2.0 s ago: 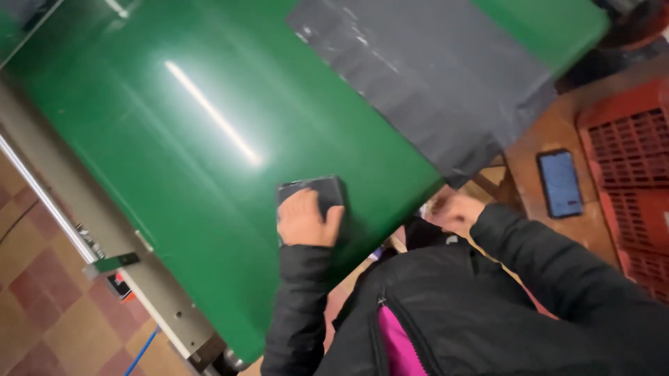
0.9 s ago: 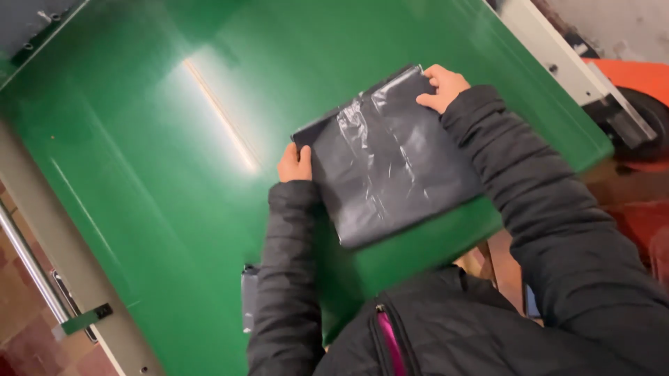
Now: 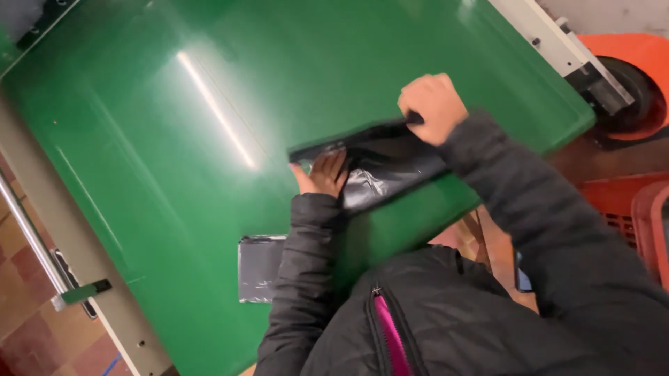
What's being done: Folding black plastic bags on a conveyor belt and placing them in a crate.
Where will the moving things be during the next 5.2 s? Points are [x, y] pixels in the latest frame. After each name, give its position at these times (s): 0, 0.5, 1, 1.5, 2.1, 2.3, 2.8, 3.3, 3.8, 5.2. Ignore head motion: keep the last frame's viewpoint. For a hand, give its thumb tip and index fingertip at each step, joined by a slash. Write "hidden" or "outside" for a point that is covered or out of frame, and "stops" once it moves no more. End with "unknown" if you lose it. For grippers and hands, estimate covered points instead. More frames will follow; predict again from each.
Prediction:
black plastic bag: [261, 269] [261, 269] [261, 269] [261, 269] [261, 269] [289, 292] [347, 308] hidden hidden hidden
black plastic bag: [376, 165] [395, 171] [430, 173] [447, 192] [267, 315] [274, 306] [368, 322] outside outside hidden
left hand: [291, 162]/[328, 147] [366, 220]/[350, 201] [394, 169]/[400, 182] [415, 186]/[401, 184] [256, 298]/[236, 296] [267, 289]/[243, 283] [350, 317]/[343, 305] [493, 335]/[504, 324] [394, 325]/[390, 335] outside
right hand: [412, 122]/[406, 112] [438, 183]/[429, 174] [442, 210]/[432, 202] [465, 187]/[469, 182] [289, 295]/[281, 265] [292, 293]/[287, 264] [380, 304]/[374, 280] outside outside [393, 363]/[385, 359]

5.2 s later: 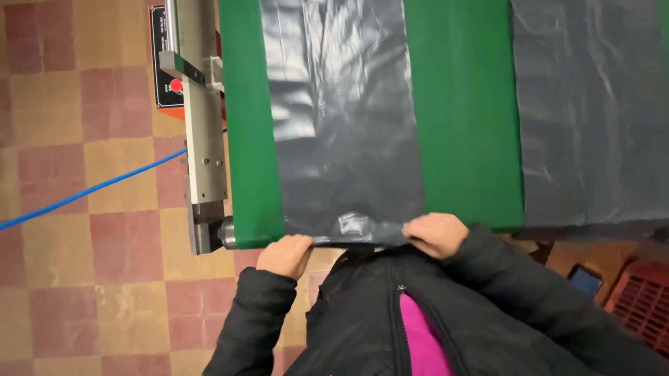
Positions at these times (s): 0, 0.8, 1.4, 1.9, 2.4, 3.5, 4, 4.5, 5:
black plastic bag: [345, 120] [338, 82] [332, 78] [315, 129] [359, 169] [403, 181] stops
black plastic bag: [594, 115] [594, 115] [594, 115] [594, 115] [594, 115] [517, 140] [483, 158] [475, 158] [488, 158]
left hand: [308, 248]/[309, 240] [273, 60]/[262, 54] [291, 86]/[305, 86] [269, 160]/[251, 139] [334, 159]/[338, 168] [539, 258]/[560, 256] [498, 110]/[493, 107] [499, 87]/[486, 70] [438, 123]/[469, 124]
right hand: [413, 240]/[408, 232] [375, 35]/[376, 31] [363, 59]/[361, 48] [373, 156]/[367, 149] [361, 207]/[350, 198] [579, 280]/[586, 259] [640, 138]/[647, 124] [584, 97]/[605, 76] [615, 195]/[617, 188]

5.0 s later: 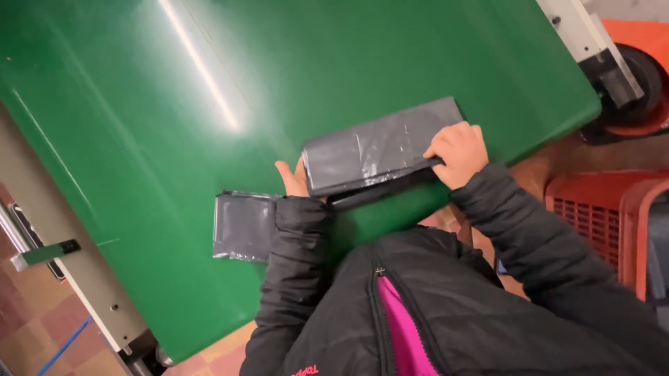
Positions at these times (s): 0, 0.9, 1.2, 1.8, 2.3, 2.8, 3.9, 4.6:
black plastic bag: [245, 226] [245, 226] [245, 226] [245, 226] [249, 274] [404, 359] hidden hidden
black plastic bag: [382, 148] [434, 147] [443, 141] [299, 207] [302, 219] [347, 255] outside hidden
left hand: [278, 162]/[314, 146] [405, 145]/[405, 165] [415, 159]/[398, 155] [219, 268]/[205, 266] [230, 255]/[212, 249] [390, 352]/[396, 342] [430, 363]/[439, 355] outside
right hand: [435, 160]/[429, 155] [462, 187]/[456, 180] [458, 179]/[451, 173] [271, 274]/[268, 243] [257, 280]/[255, 239] [429, 356]/[435, 332] outside outside/[343, 362]

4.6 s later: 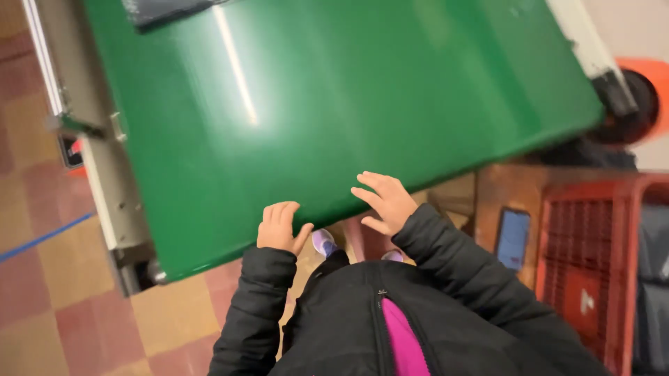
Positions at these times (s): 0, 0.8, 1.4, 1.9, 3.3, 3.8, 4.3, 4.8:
black plastic bag: [172, 10] [247, 123] [227, 134] [245, 126] [254, 162] [296, 156] [283, 152] [283, 152]
black plastic bag: hidden [481, 80] [481, 80] [481, 80] [481, 80] [481, 80] [481, 80] [450, 93]
left hand: [310, 224]/[298, 204] [264, 235]/[246, 208] [171, 153]/[169, 148] [165, 100]/[154, 99] [220, 214]/[218, 216] [247, 141]/[249, 161] [372, 177]/[368, 153] [473, 181]/[484, 171]
right hand: [369, 221]/[358, 189] [333, 218]/[318, 178] [288, 115]/[284, 107] [249, 57]/[248, 48] [263, 209]/[236, 189] [304, 173]/[296, 162] [447, 223]/[443, 215] [537, 185]/[533, 173]

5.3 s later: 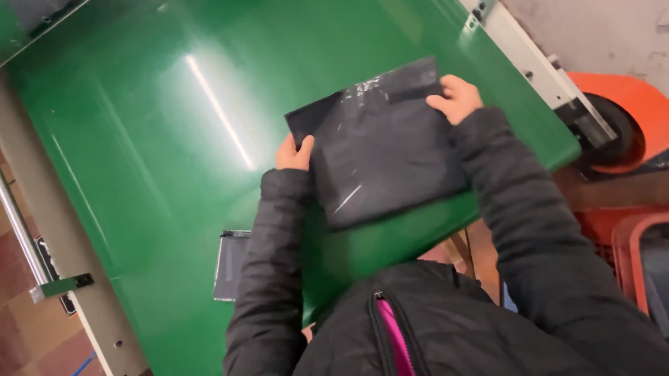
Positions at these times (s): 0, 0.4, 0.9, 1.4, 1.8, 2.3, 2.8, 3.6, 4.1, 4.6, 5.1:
black plastic bag: [232, 265] [232, 265] [232, 265] [232, 265] [232, 265] [232, 265] [232, 265] [228, 297] [408, 314] hidden hidden
black plastic bag: [382, 146] [377, 155] [373, 165] [379, 169] [396, 176] [404, 165] [334, 237] [226, 295] [426, 322] outside outside
left hand: [313, 141]/[310, 138] [303, 131]/[293, 134] [301, 154]/[339, 145] [349, 215]/[328, 191] [380, 227]/[379, 222] [374, 173]/[361, 173] [274, 293]/[265, 285] [198, 305]/[187, 306] [326, 357]/[321, 349] [366, 348]/[376, 331] [372, 354]/[382, 339]
right hand: [433, 102]/[436, 89] [382, 82]/[384, 56] [395, 115]/[393, 113] [432, 185]/[426, 182] [394, 234]/[382, 217] [425, 184]/[418, 178] [331, 256]/[328, 235] [217, 317]/[213, 285] outside/[472, 366] outside outside

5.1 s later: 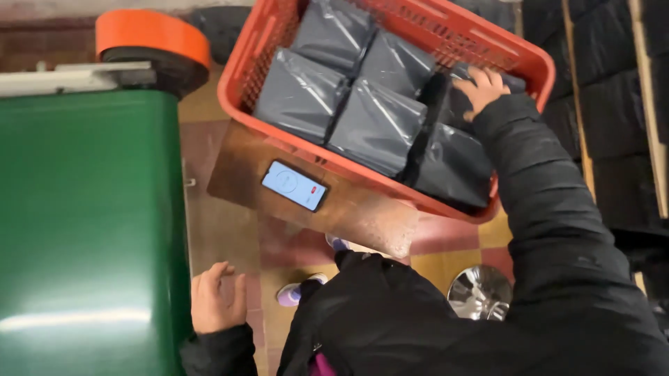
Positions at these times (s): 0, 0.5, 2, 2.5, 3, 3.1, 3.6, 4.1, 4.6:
black plastic bag: [470, 98] [438, 75] hidden hidden hidden hidden hidden hidden hidden
left hand: [239, 278]/[222, 265] [240, 365]/[218, 369] outside outside outside outside outside outside outside
right hand: [467, 114]/[457, 77] [406, 31]/[404, 21] outside outside outside outside outside [192, 366]/[184, 368] [258, 263]/[256, 265]

